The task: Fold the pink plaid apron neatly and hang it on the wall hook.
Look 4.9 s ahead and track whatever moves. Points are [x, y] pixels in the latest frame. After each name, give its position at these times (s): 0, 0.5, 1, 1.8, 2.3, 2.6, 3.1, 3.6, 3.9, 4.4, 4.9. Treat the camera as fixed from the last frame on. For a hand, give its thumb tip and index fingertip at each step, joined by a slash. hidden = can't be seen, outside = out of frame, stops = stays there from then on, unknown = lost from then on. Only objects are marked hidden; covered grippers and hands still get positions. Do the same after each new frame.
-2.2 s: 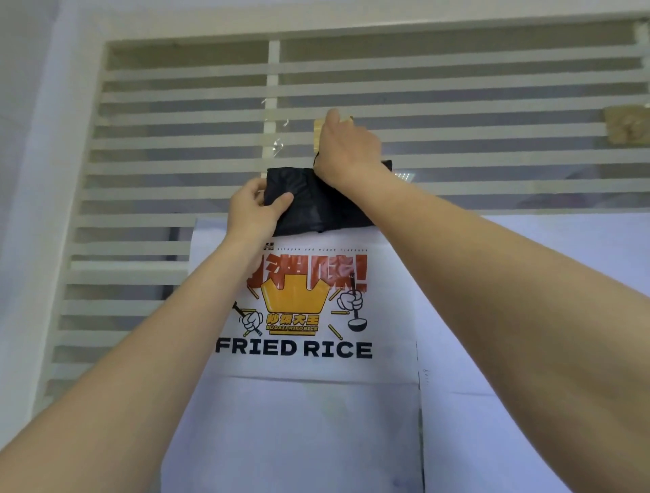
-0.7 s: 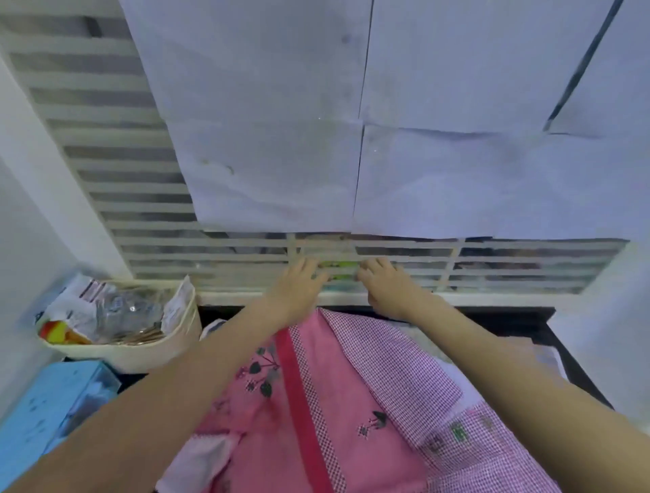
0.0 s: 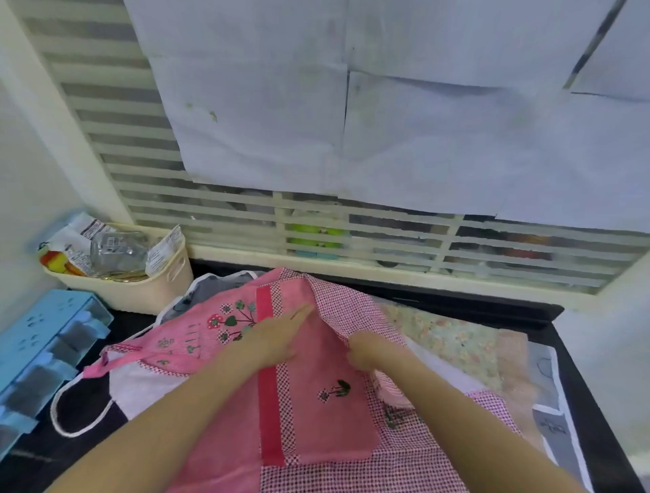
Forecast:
pink plaid apron: [320, 391] [367, 406] [349, 453] [367, 276] [459, 233] [382, 373] [385, 436] [385, 444] [400, 449] [431, 437] [456, 427]
left hand: [294, 343]/[315, 299] [303, 312]/[307, 313] [304, 325]/[303, 326] [282, 50]/[285, 81] [276, 117]/[289, 134] [270, 386]/[272, 368] [290, 442]/[307, 410] outside/[355, 450] outside/[391, 474] outside/[408, 444] [398, 451]/[408, 414]
right hand: [356, 357]/[358, 361] [479, 227]/[483, 241] [356, 282]/[350, 273] [571, 145]/[555, 148] outside [532, 414]/[541, 405] [459, 469]/[457, 471] outside outside [562, 426]/[553, 410] [512, 450]/[493, 409]

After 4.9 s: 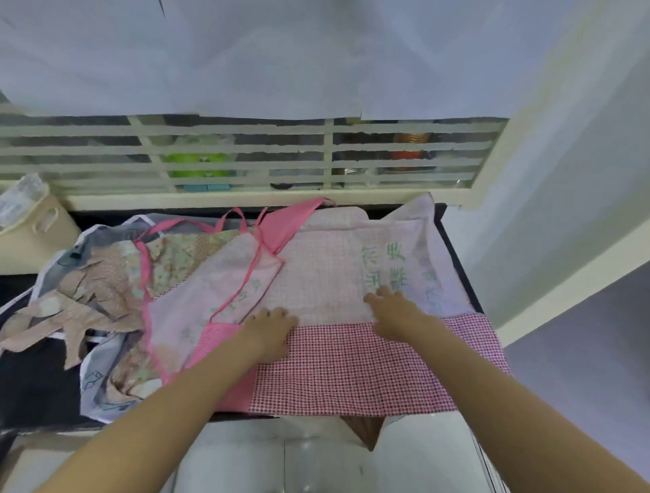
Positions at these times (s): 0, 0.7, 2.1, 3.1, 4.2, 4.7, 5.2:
pink plaid apron: [325, 310] [309, 303] [280, 293] [272, 291] [292, 304] [302, 304] [306, 309]
left hand: [285, 343]/[298, 315] [201, 281]/[186, 270] [277, 251]/[280, 209] [223, 257]/[219, 257] [301, 284]/[299, 282] [349, 269]/[337, 270] [294, 241]/[303, 237]
right hand: [378, 321]/[368, 295] [256, 279]/[270, 253] [303, 237]/[300, 219] [320, 221]/[321, 213] [376, 204]/[376, 203] [445, 201]/[443, 204] [389, 239]/[380, 229]

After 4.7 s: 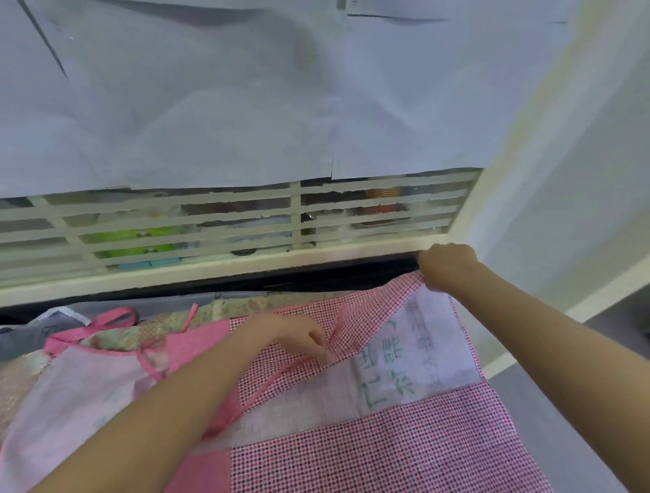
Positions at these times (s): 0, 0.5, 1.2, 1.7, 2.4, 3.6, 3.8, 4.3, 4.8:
pink plaid apron: [284, 412] [288, 406] [256, 403] [269, 411] [251, 419] [261, 416] [255, 419] [248, 426] [228, 436]
left hand: [335, 356]/[320, 352] [265, 317]/[275, 309] [211, 306]/[200, 315] [309, 367]/[311, 332] [252, 394]/[268, 375] [128, 438]/[124, 460] [146, 438]/[128, 451] [137, 478]/[144, 479] [141, 455]/[119, 479]
right hand: [435, 267]/[432, 267] [375, 305]/[362, 292] [320, 298]/[322, 300] [305, 345]/[315, 342] [334, 355]/[314, 330] [193, 453]/[163, 435] [190, 451]/[175, 429] [153, 457]/[137, 444] [191, 335]/[192, 335]

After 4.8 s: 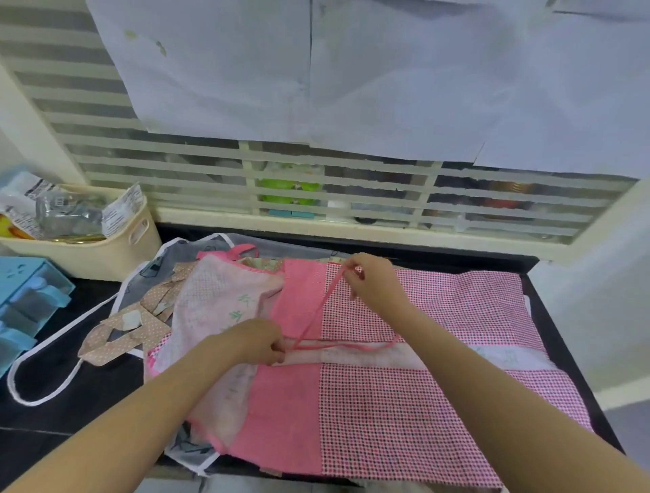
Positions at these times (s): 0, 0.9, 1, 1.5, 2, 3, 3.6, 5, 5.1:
pink plaid apron: [355, 356] [357, 361] [357, 361] [354, 345] [354, 347] [369, 374] [370, 401] [376, 411] [376, 403]
left hand: [281, 352]/[269, 361] [281, 355]/[282, 351] [289, 353]/[291, 350] [336, 266]/[344, 250] [330, 272]/[332, 266] [319, 350]/[321, 339] [297, 420]/[299, 413] [380, 365]/[389, 347] [369, 360]/[376, 342]
right hand: [343, 267]/[340, 268] [429, 367]/[426, 358] [419, 355]/[420, 350] [431, 291]/[412, 264] [436, 282]/[423, 261] [515, 357]/[500, 355] [456, 422]/[444, 400] [474, 406]/[456, 389] [467, 390]/[444, 365]

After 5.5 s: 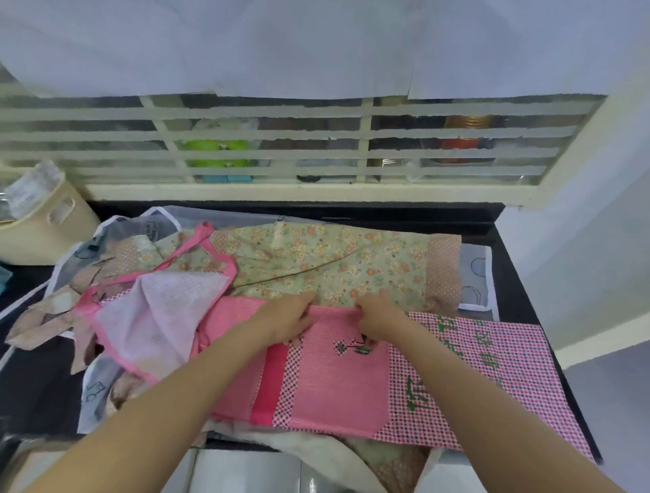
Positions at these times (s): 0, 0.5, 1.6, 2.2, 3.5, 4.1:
pink plaid apron: [330, 366] [339, 336] [282, 325] [280, 320] [218, 348] [219, 346]
left hand: [314, 315]/[314, 307] [241, 278]/[254, 262] [118, 294]/[108, 299] [127, 299]/[134, 305] [114, 316]/[118, 293] [109, 318]/[118, 307]
right hand: [369, 321]/[358, 307] [300, 294]/[287, 273] [101, 328]/[103, 329] [173, 279]/[171, 283] [128, 282]/[131, 283] [119, 284]/[121, 290]

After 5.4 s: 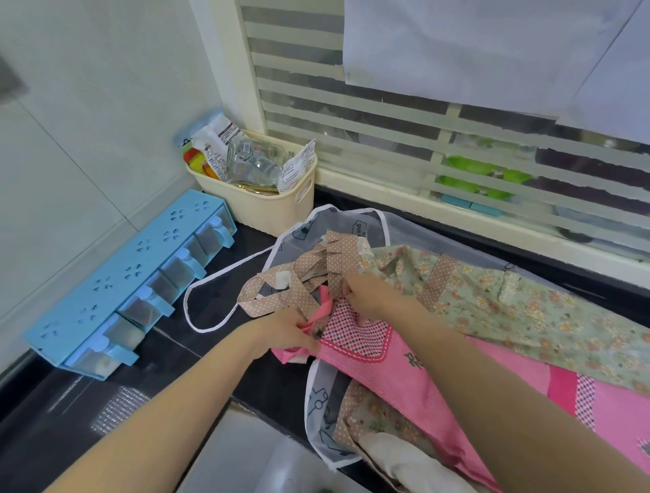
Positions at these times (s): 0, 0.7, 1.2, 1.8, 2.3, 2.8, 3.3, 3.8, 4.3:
pink plaid apron: [543, 391] [452, 385] [490, 372] [484, 375] [491, 374] [450, 390] [479, 412] [537, 433] [551, 460]
left hand: [318, 348]/[304, 349] [297, 225]/[274, 195] [342, 344]/[351, 328] [342, 359]/[363, 330] [353, 345]/[373, 334] [401, 344]/[432, 331] [478, 394]/[501, 372] outside outside
right hand: [357, 302]/[347, 292] [350, 200]/[358, 174] [364, 374]/[382, 366] [381, 358]/[398, 360] [373, 356]/[394, 358] [463, 375]/[459, 352] outside/[628, 450] outside outside

